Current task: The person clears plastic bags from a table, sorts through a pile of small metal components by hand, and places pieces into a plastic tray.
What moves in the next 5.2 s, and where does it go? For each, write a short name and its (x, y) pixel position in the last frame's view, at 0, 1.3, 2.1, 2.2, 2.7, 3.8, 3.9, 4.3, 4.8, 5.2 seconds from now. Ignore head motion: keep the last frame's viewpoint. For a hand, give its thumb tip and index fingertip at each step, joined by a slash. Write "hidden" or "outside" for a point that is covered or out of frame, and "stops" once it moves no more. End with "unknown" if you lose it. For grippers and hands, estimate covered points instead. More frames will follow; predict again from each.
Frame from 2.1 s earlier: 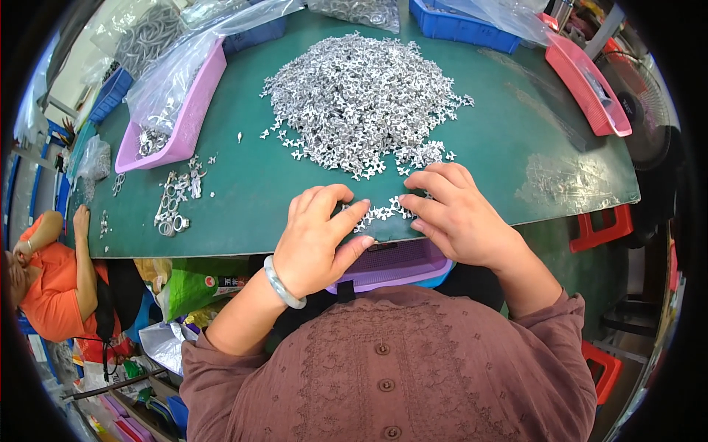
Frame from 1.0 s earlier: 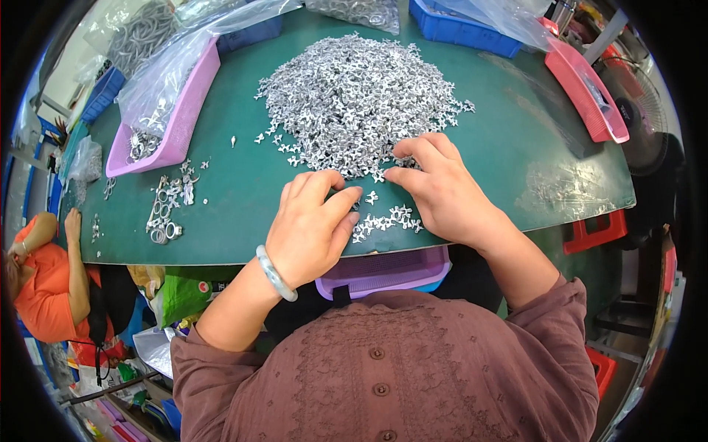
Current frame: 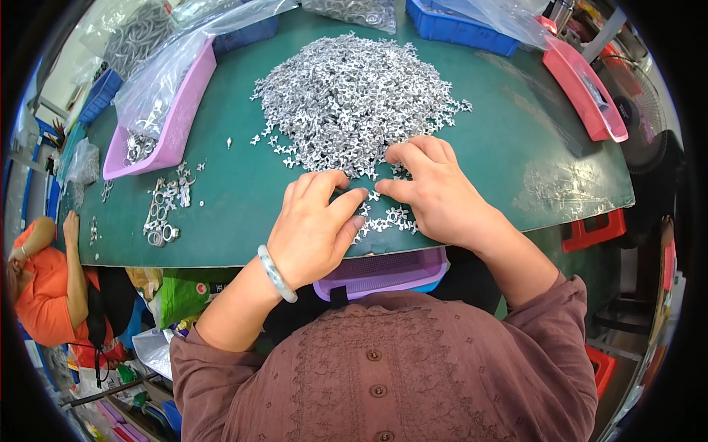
small batch of silver metal pieces: (387, 221) (387, 221) (387, 221) (387, 221) (405, 219) stops
left hand: (357, 222)/(364, 195) (349, 224)/(361, 194) (369, 226)/(383, 195) (374, 223)/(389, 193) (382, 223)/(396, 200) (377, 223)/(396, 206) (376, 223)/(394, 206) (376, 211)/(391, 188) (375, 218)/(392, 197) (371, 207)/(383, 190)
right hand: (407, 195)/(383, 181) (435, 189)/(409, 176) (438, 191)/(423, 181) (439, 192)/(424, 182) (441, 196)/(419, 180) (419, 193)/(413, 184) (421, 196)/(413, 187) (429, 194)/(420, 187) (423, 195)/(422, 192) (419, 201)/(415, 192)

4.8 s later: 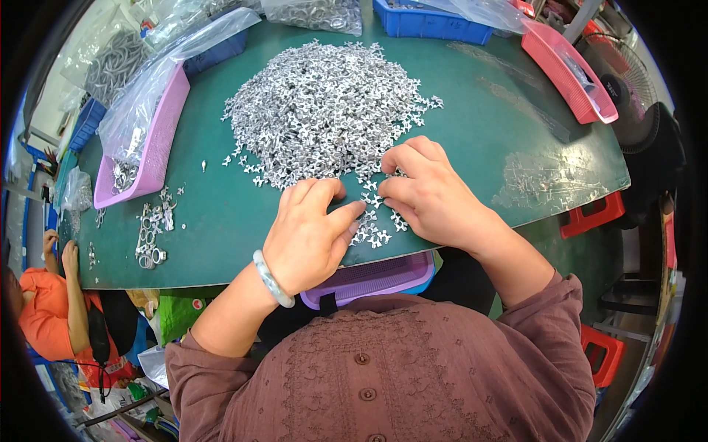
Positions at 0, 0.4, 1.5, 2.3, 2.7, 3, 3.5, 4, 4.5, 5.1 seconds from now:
small batch of silver metal pieces: (371, 230) (371, 230) (371, 230) (371, 230) (371, 230) (371, 230) (371, 230) (371, 230) (371, 230) (389, 239)
left hand: (346, 228)/(361, 206) (342, 218)/(352, 200) (350, 225)/(360, 204) (349, 225)/(362, 204) (338, 213)/(350, 195) (337, 209)/(350, 189) (337, 211)/(346, 193) (337, 214)/(346, 196) (344, 217)/(355, 199) (364, 262)/(376, 221)
right hand: (394, 201)/(393, 198) (392, 206)/(386, 199) (400, 189)/(386, 183) (395, 195)/(375, 187) (404, 185)/(377, 176) (396, 194)/(376, 186) (389, 197)/(369, 186) (370, 201)/(369, 193) (405, 204)/(399, 199) (420, 205)/(400, 188)

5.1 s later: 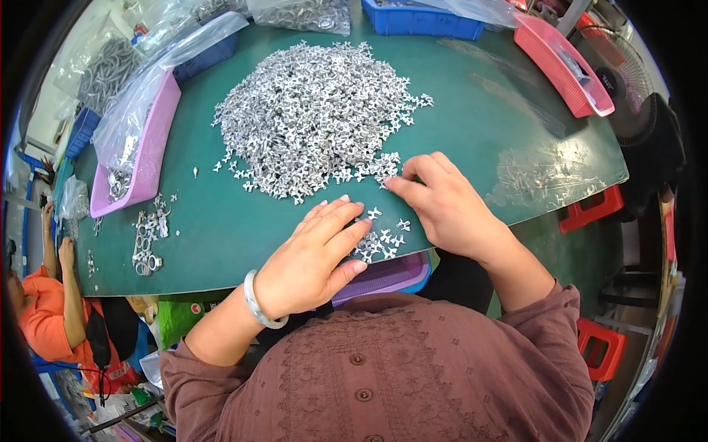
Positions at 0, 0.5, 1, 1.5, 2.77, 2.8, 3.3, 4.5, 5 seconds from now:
left hand: (355, 264)/(366, 222) (363, 244)/(371, 205) (366, 239)/(371, 199) (369, 245)/(373, 208) (374, 240)/(384, 209) (374, 241)/(384, 211) (375, 239)/(380, 199) (375, 244)/(385, 214) (375, 245)/(385, 215)
right hand: (411, 205)/(390, 189) (409, 210)/(387, 200) (418, 201)/(395, 188) (414, 210)/(391, 197) (421, 194)/(399, 183) (421, 194)/(400, 183) (415, 194)/(393, 184) (397, 196)/(393, 187) (389, 187)/(393, 185)

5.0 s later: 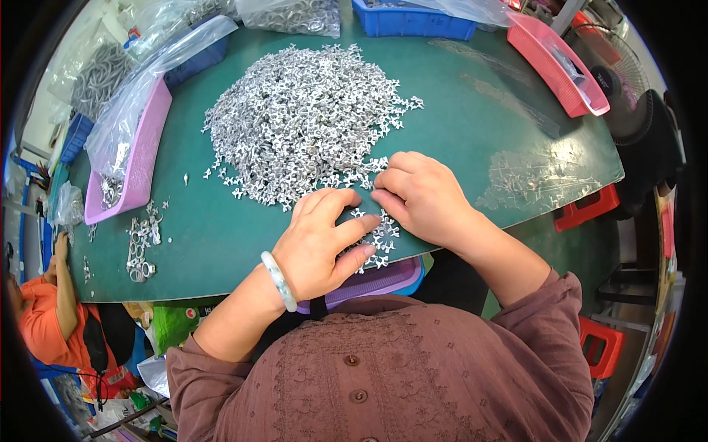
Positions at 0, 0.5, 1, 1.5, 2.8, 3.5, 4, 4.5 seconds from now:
small silver metal piece: hidden (393, 192) (388, 206) hidden hidden hidden hidden hidden
left hand: (365, 250)/(375, 221) (364, 252)/(374, 221) (366, 242)/(369, 199) (369, 235)/(371, 198) (367, 242)/(378, 219) stops
right hand: (379, 192)/(384, 190) (414, 182)/(412, 182) (417, 205)/(398, 196) (419, 186)/(402, 178) (408, 184)/(399, 161) (411, 201)/(396, 192) (401, 185)/(393, 175) (410, 193)/(404, 181)

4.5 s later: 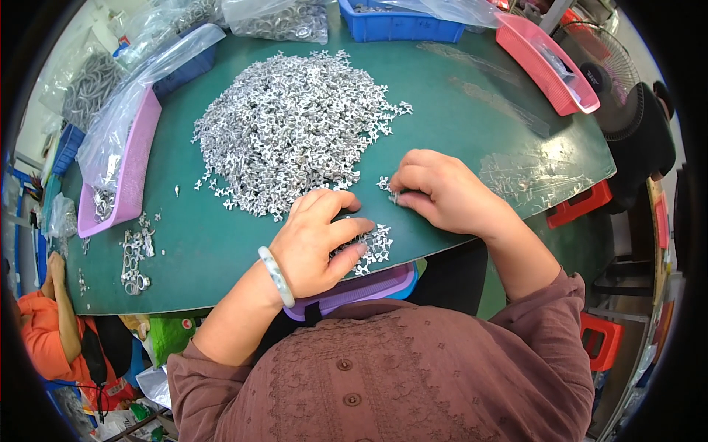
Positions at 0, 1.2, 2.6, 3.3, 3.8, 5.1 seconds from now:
right hand: (401, 199)/(395, 187) (417, 170)/(403, 165) (382, 196)/(374, 181) (377, 210)/(362, 204) (368, 207)/(361, 200) (381, 181)/(373, 178)

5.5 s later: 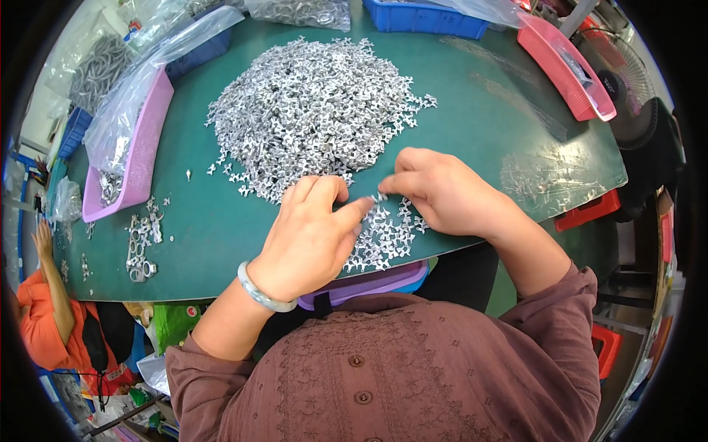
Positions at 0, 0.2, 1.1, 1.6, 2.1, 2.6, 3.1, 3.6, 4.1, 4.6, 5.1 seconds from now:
left hand: (349, 229)/(366, 205) (344, 237)/(363, 217) (323, 226)/(340, 202) (327, 218)/(345, 197) (329, 222)/(352, 204) (295, 216)/(312, 195) (298, 224)/(319, 203) (303, 228)/(324, 208) (308, 235)/(333, 217) (311, 236)/(335, 217) (269, 235)/(290, 210)
right hand: (407, 188)/(386, 179) (398, 201)/(371, 190) (388, 196)/(370, 191) (389, 191)/(370, 189) (390, 199)/(373, 195) (379, 191)/(348, 178) (377, 191)/(363, 186) (379, 199)/(352, 193) (362, 196)/(365, 191) (369, 189)/(364, 184) (374, 207)/(355, 199)

